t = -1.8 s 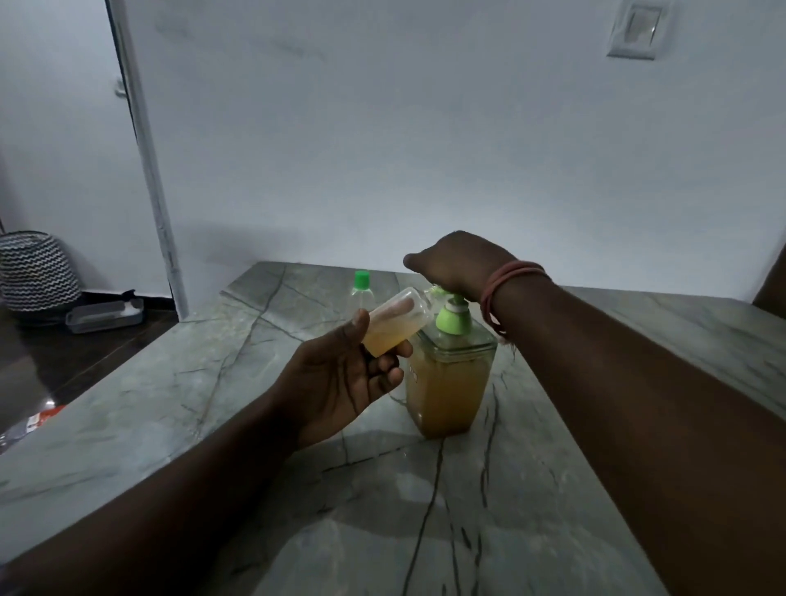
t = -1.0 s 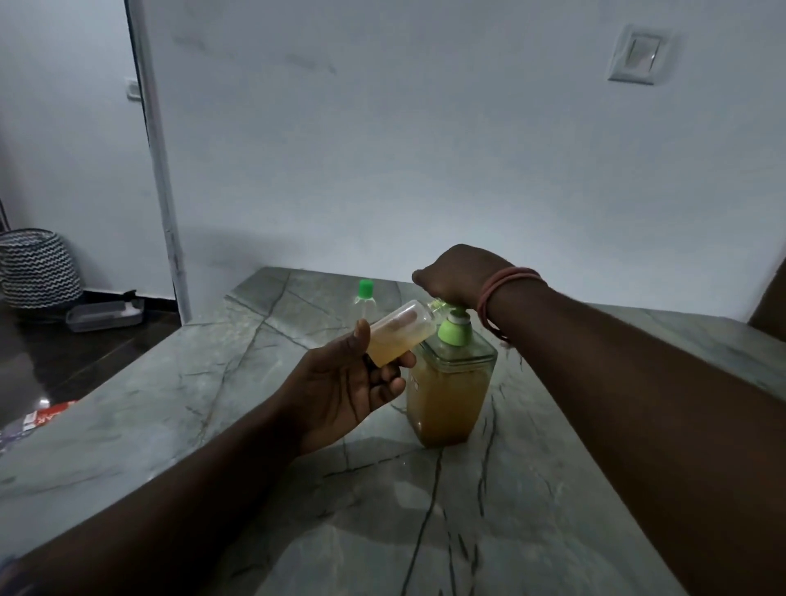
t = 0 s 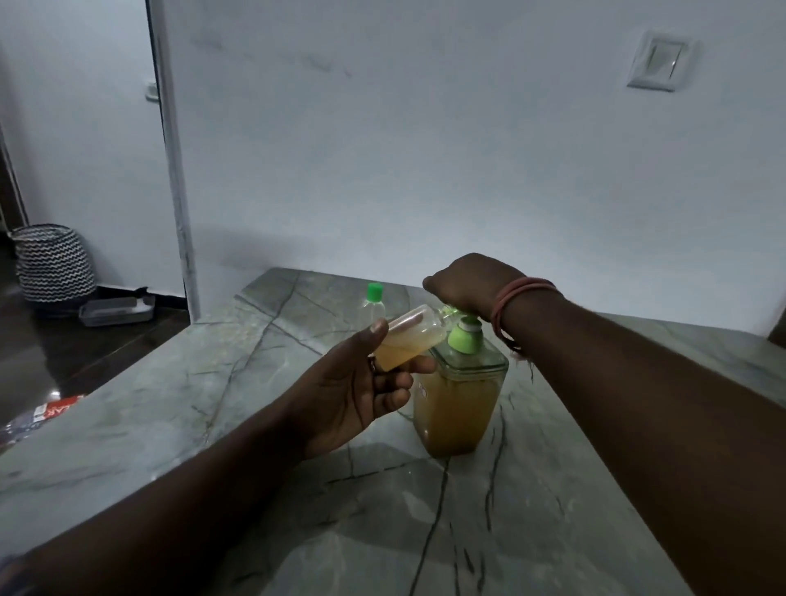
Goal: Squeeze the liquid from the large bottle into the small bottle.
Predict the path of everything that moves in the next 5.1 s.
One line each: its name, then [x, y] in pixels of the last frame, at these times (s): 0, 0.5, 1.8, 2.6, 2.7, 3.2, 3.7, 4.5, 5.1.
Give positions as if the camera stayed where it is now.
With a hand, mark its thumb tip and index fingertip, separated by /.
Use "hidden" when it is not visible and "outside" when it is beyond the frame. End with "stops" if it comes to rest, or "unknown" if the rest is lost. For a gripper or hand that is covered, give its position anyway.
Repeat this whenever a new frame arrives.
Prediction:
right hand: [436, 280]/[451, 297] [434, 279]/[451, 296] [433, 280]/[449, 300] [429, 275]/[449, 287] [428, 277]/[447, 291] [433, 275]/[450, 290] [431, 273]/[454, 284] [434, 279]/[450, 296] [416, 269]/[450, 286]

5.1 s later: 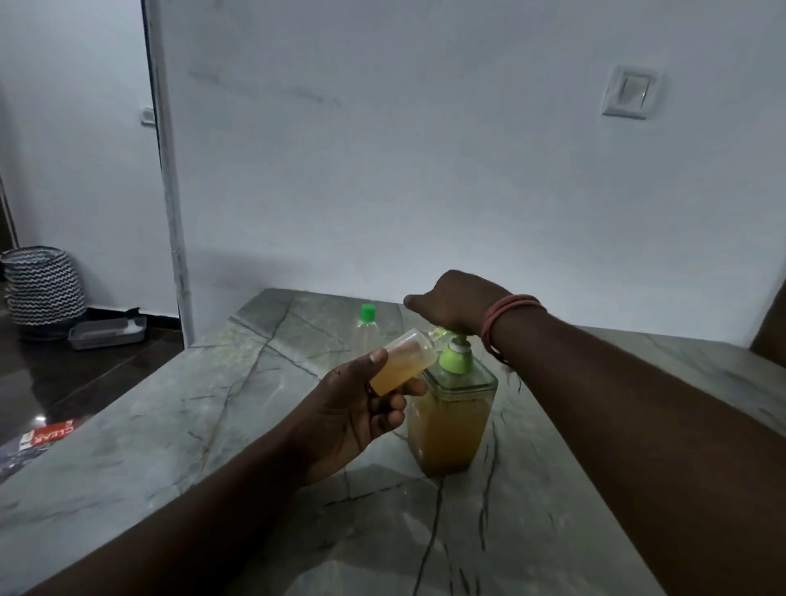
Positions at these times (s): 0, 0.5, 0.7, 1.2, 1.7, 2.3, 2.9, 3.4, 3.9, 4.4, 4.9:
left hand: [385, 356]/[414, 354] [382, 351]/[415, 353] [379, 350]/[408, 352] [384, 353]/[415, 354] [385, 355]/[410, 352] [389, 357]/[418, 356] [400, 360]/[428, 364] [399, 356]/[428, 358] [387, 349]/[426, 358] [384, 348]/[424, 361] [368, 344]/[423, 359]
right hand: [407, 293]/[440, 308] [405, 280]/[443, 299] [413, 293]/[441, 307] [420, 297]/[439, 315] [408, 275]/[437, 308] [412, 295]/[426, 315] [398, 271]/[422, 325] [400, 266]/[422, 327] [394, 274]/[417, 320] [389, 280]/[414, 316] [390, 283]/[423, 329]

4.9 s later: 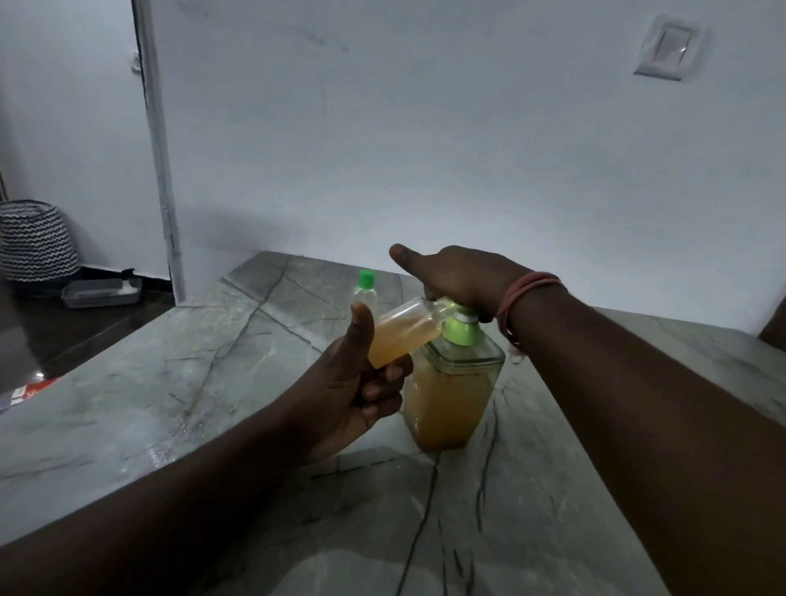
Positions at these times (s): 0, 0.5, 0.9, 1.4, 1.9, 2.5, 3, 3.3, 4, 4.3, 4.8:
right hand: [393, 242]/[426, 296] [396, 243]/[429, 295] [390, 242]/[438, 279] [395, 236]/[426, 286] [390, 233]/[431, 290] [394, 244]/[430, 290] [396, 241]/[430, 294] [398, 248]/[426, 283] [396, 241]/[433, 290] [405, 243]/[427, 287] [412, 259]/[429, 283]

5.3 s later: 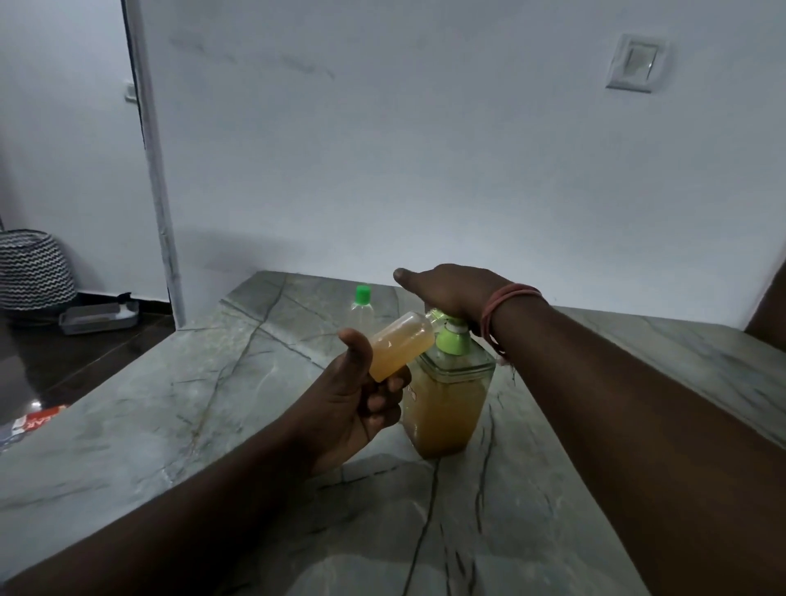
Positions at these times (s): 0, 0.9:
right hand: [400, 267]/[420, 294] [393, 227]/[423, 292]

